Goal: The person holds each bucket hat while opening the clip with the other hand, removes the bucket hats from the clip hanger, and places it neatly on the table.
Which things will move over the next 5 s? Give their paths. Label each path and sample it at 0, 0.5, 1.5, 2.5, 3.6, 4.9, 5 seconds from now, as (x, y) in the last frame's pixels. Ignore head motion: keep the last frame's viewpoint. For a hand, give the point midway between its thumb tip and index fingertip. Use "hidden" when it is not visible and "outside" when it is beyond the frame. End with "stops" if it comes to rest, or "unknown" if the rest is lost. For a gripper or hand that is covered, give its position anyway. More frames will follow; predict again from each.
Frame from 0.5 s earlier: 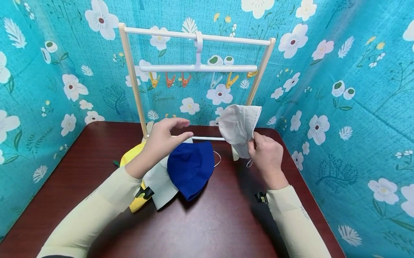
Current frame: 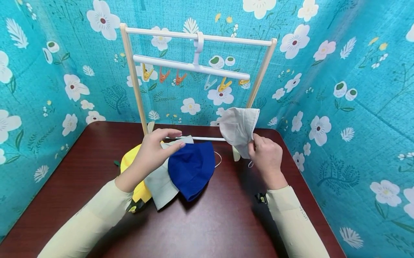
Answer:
white bucket hat: (238, 129) (234, 130) (221, 138) (217, 146) (218, 157) (218, 165) (218, 165)
left hand: (186, 139) (181, 145) (181, 152) (179, 156) (178, 156) (173, 153) (172, 153)
right hand: (256, 138) (252, 139) (241, 146) (231, 151) (232, 165) (234, 179) (234, 179)

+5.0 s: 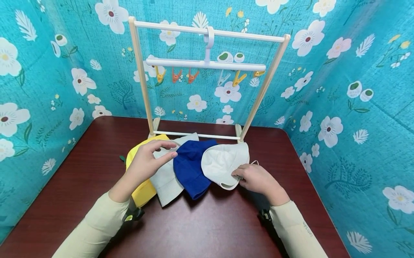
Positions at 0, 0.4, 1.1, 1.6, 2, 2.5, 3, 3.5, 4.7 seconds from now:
left hand: (179, 151) (179, 150) (179, 150) (179, 150) (180, 152) (183, 157) stops
right hand: (240, 178) (239, 180) (239, 182) (239, 179) (236, 170) (235, 165) (236, 162) (234, 160) unknown

